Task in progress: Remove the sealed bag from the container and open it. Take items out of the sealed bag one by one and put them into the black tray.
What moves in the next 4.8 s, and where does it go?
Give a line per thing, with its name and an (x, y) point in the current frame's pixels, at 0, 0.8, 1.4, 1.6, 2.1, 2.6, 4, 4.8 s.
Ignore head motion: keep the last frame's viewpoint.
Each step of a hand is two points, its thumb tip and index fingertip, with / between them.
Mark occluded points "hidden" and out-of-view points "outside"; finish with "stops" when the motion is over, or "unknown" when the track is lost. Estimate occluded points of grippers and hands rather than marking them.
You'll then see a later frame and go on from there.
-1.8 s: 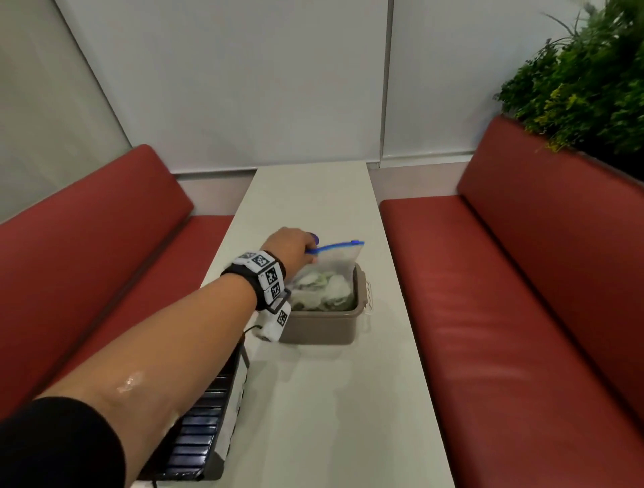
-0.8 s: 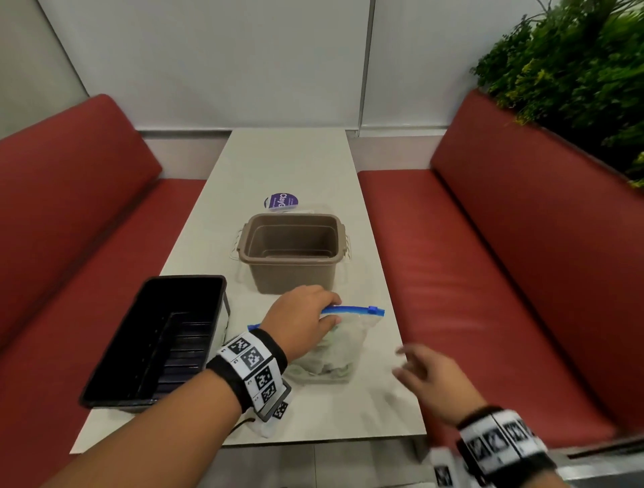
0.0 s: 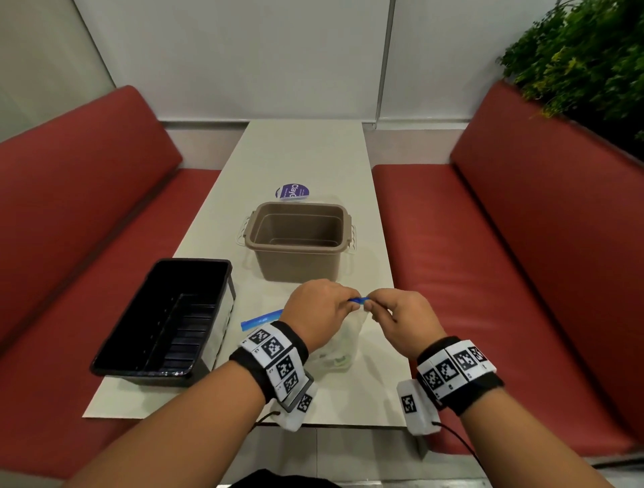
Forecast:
clear zip bag with blue seal: (337, 342) (325, 334) (316, 332) (315, 335) (315, 340) (323, 338) (313, 339) (317, 334)
left hand: (360, 298)/(361, 295) (293, 279)/(272, 321) (288, 290)/(302, 282) (261, 292)/(279, 282) (292, 333)/(301, 282) (301, 332)/(306, 282) (301, 346)/(290, 295) (307, 317)/(317, 310)
right hand: (368, 301)/(366, 310) (339, 301)/(344, 309) (321, 304)/(323, 300) (348, 308)/(337, 294) (314, 323)/(308, 312) (339, 323)/(327, 295) (326, 338)/(321, 312) (329, 294)/(329, 298)

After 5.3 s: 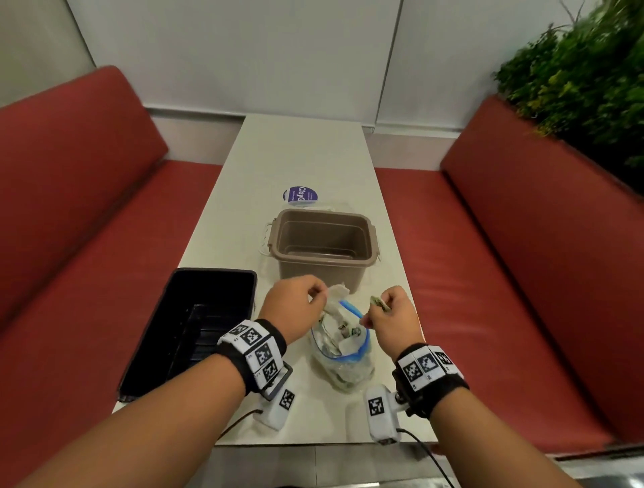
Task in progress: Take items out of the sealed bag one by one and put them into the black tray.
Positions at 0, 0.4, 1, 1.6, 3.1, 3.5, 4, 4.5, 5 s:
green-tagged tea bag: (335, 297) (316, 270) (243, 278) (243, 303) (238, 301) (238, 301) hidden hidden hidden
green-tagged tea bag: (378, 303) (331, 278) (275, 282) (265, 310) (231, 284) (238, 308) (249, 306) stops
left hand: (324, 292)/(327, 295) (311, 284)/(312, 282) (230, 287)/(229, 283) (240, 308)/(232, 312) (228, 299)/(223, 297) (233, 321)/(222, 318) (240, 313)/(233, 317) (245, 284)/(243, 281) (332, 323)/(318, 324)
right hand: (373, 310)/(378, 306) (316, 273)/(312, 283) (257, 285)/(262, 280) (246, 314)/(256, 298) (239, 307)/(257, 287) (251, 315)/(259, 287) (254, 315)/(262, 288) (319, 290)/(308, 278) (349, 347)/(345, 337)

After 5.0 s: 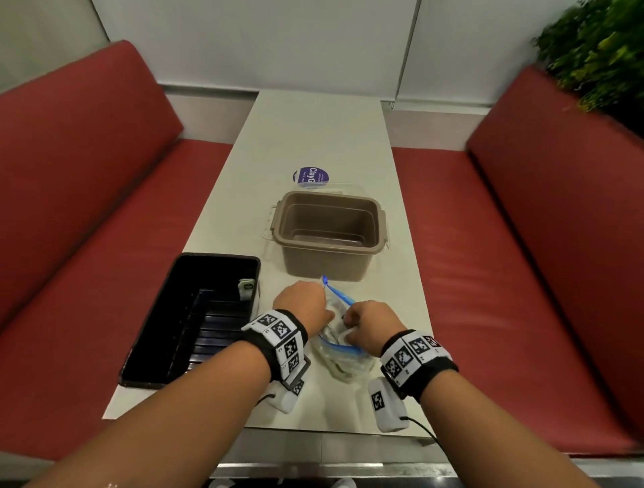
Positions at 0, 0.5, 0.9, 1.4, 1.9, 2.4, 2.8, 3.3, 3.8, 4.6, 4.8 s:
clear zip bag with blue seal: (342, 340) (352, 342) (340, 320) stops
green-tagged tea bag: hidden hidden hidden hidden (328, 318) (301, 270) (236, 267) (246, 294) (250, 295) (232, 297) (232, 297)
green-tagged tea bag: hidden hidden (351, 310) (355, 300) (344, 321) (309, 300) (281, 283) (267, 299) (267, 299) (237, 268) (237, 282)
left hand: (332, 312)/(318, 312) (332, 302)/(330, 298) (322, 317)/(329, 311) (322, 337)/(326, 318) (324, 315)/(324, 313) (299, 286)/(295, 279) (229, 281)/(220, 281) (237, 306)/(224, 303) (245, 305)/(235, 302) (234, 285)/(232, 277) (230, 294)/(222, 291)
right hand: (349, 337)/(346, 326) (350, 320)/(351, 321) (360, 300)/(354, 302) (368, 292)/(355, 291) (342, 297)/(340, 298) (304, 275)/(304, 275) (258, 284)/(268, 277) (249, 302)/(261, 285) (258, 301)/(266, 289) (241, 270)/(245, 259) (245, 290)/(260, 270)

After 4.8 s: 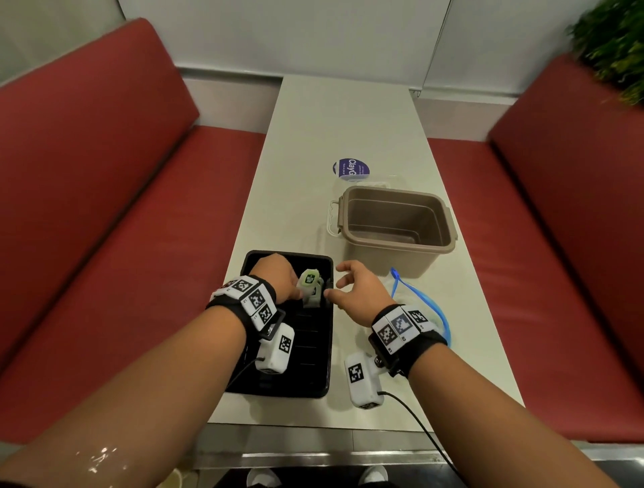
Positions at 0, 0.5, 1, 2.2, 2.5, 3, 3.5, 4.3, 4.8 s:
clear zip bag with blue seal: (421, 310) (421, 310) (421, 310) (407, 342) (401, 332) stops
green-tagged tea bag: (309, 282) (309, 295) (313, 294) (313, 294) (313, 294) hidden hidden hidden hidden
green-tagged tea bag: hidden hidden hidden hidden (427, 317) (423, 279) (398, 262) (310, 299) (313, 299)
green-tagged tea bag: hidden hidden hidden hidden hidden (446, 295) (425, 273) (345, 287) (345, 288)
left hand: (302, 294)/(292, 291) (303, 310)/(289, 306) (311, 307)/(293, 302) (405, 324)/(406, 312) (420, 301)/(415, 303) (412, 269)/(416, 266) (393, 277)/(386, 267) (298, 313)/(292, 315) (307, 310)/(299, 311)
right hand: (325, 291)/(335, 270) (331, 306)/(334, 275) (344, 291)/(343, 270) (433, 327)/(435, 336) (439, 327)/(448, 325) (435, 301)/(430, 292) (394, 265)/(400, 267) (326, 295)/(336, 270) (327, 295)/(334, 268)

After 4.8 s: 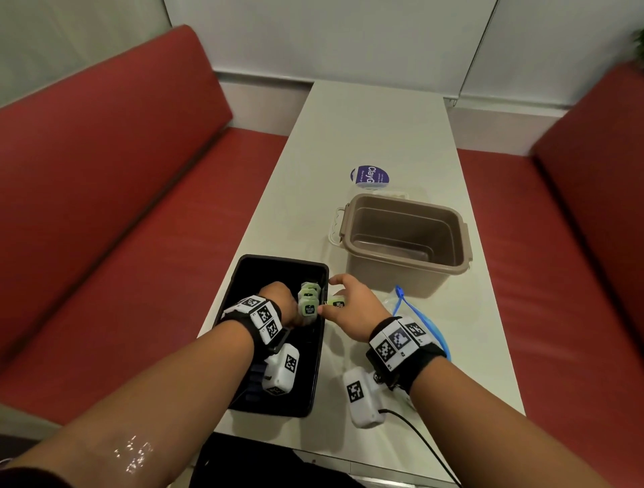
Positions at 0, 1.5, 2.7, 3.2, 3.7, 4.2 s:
clear zip bag with blue seal: (421, 322) (421, 322) (421, 322) (421, 322) (413, 370) (406, 358)
green-tagged tea bag: (337, 301) (339, 284) (299, 316) (308, 317) stops
left hand: (301, 319)/(293, 319) (340, 270)/(341, 271) (296, 330)/(286, 324) (299, 319)/(288, 299) (408, 327)/(407, 326) (380, 332)/(391, 305)
right hand: (318, 306)/(330, 278) (335, 275)/(335, 280) (321, 310)/(328, 279) (348, 295)/(349, 278) (421, 344)/(419, 336) (429, 343)/(422, 322)

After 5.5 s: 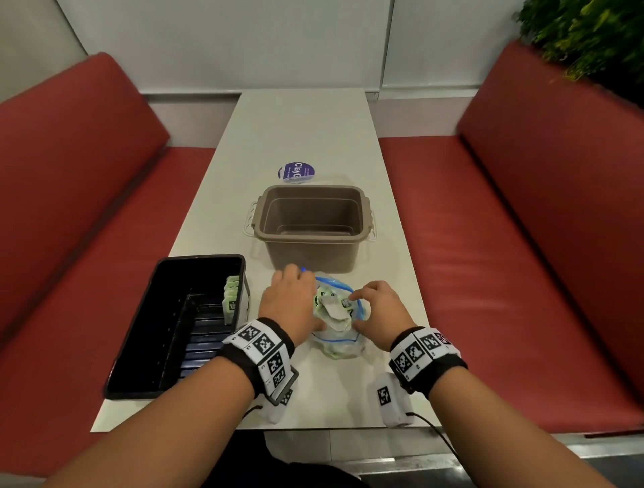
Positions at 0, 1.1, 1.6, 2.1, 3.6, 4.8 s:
clear zip bag with blue seal: (336, 320) (318, 320) stops
green-tagged tea bag: hidden (307, 276) (261, 262) (226, 266) (221, 308) hidden
green-tagged tea bag: hidden hidden hidden (249, 257) (227, 280) (233, 314)
left hand: (326, 322)/(314, 289) (306, 271)/(301, 270) (256, 263)/(259, 259) (217, 261)/(216, 264) (225, 294)/(220, 289) (231, 334)/(218, 323)
right hand: (354, 322)/(349, 298) (309, 278)/(315, 281) (266, 265)/(269, 258) (250, 257)/(253, 258) (229, 279)/(234, 277) (239, 298)/(234, 285)

